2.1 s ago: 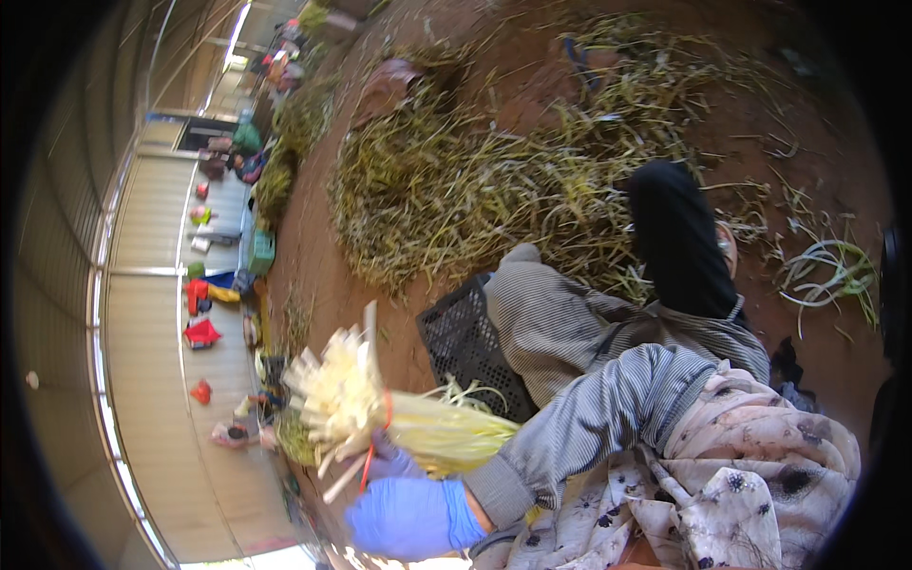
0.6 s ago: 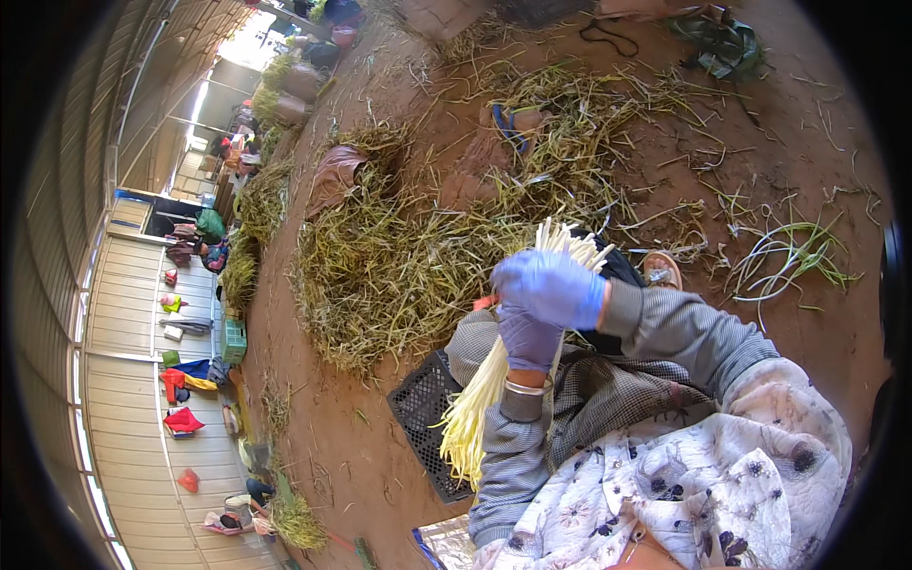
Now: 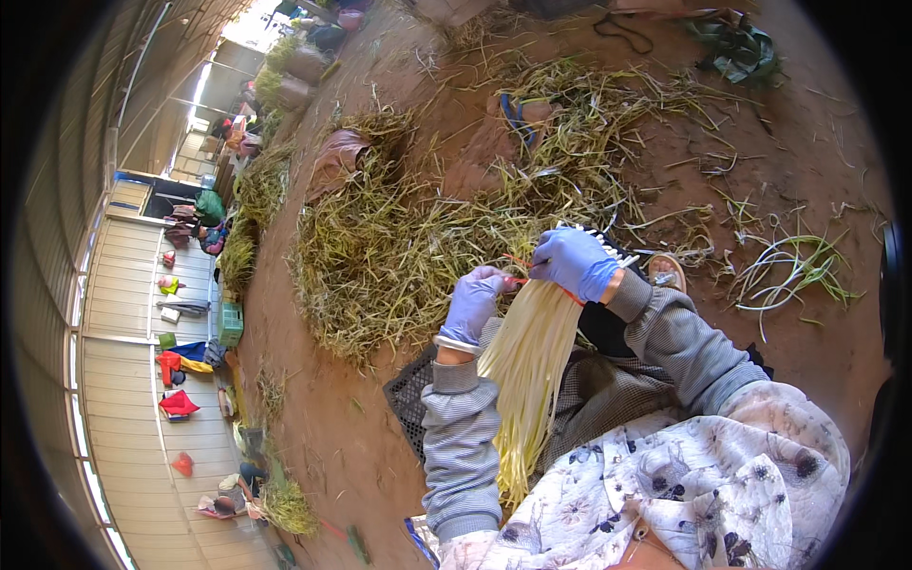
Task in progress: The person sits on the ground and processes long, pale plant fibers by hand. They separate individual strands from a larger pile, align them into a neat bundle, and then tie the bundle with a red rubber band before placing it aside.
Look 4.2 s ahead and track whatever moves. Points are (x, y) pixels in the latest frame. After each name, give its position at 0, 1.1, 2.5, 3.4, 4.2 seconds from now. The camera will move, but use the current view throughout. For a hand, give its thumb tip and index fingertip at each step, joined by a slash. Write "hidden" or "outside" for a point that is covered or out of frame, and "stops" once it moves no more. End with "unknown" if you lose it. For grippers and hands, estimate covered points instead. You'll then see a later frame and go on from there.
bundle of pale yellow stalks: (539, 342) (545, 340) (504, 358) (438, 355) (352, 302)
red tie band: (530, 281) (527, 269) (531, 265) (422, 310) (237, 395)
left hand: (504, 285)/(508, 277) (517, 274)/(522, 268) (568, 286)/(525, 253) (417, 311)/(403, 283) (227, 409)/(232, 382)
right hand: (535, 274)/(538, 265) (531, 278)/(539, 271) (531, 286)/(527, 308) (578, 327)/(560, 303) (481, 414)/(466, 407)

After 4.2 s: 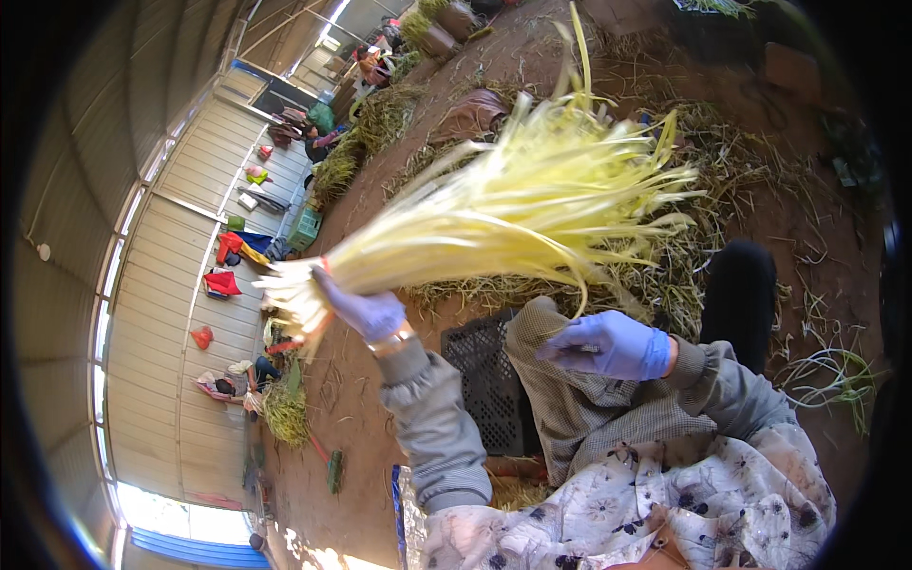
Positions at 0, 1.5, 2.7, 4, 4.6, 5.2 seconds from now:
bundle of pale yellow stalks: (477, 228) (536, 335) (510, 351) (483, 386) (483, 405) (426, 398)
red tie band: (326, 268) (417, 360) (388, 382) (339, 436) (350, 461) (277, 466)
left hand: (313, 275)/(324, 256) (402, 371)/(427, 343) (374, 397)/(395, 364) (339, 443)/(349, 417) (351, 459)/(354, 435) (275, 466)/(278, 446)
right hand: (562, 365)/(550, 355) (637, 213)/(640, 208) (518, 373)/(515, 366) (713, 226)/(716, 221) (611, 330)/(596, 326) (696, 242)/(688, 219)

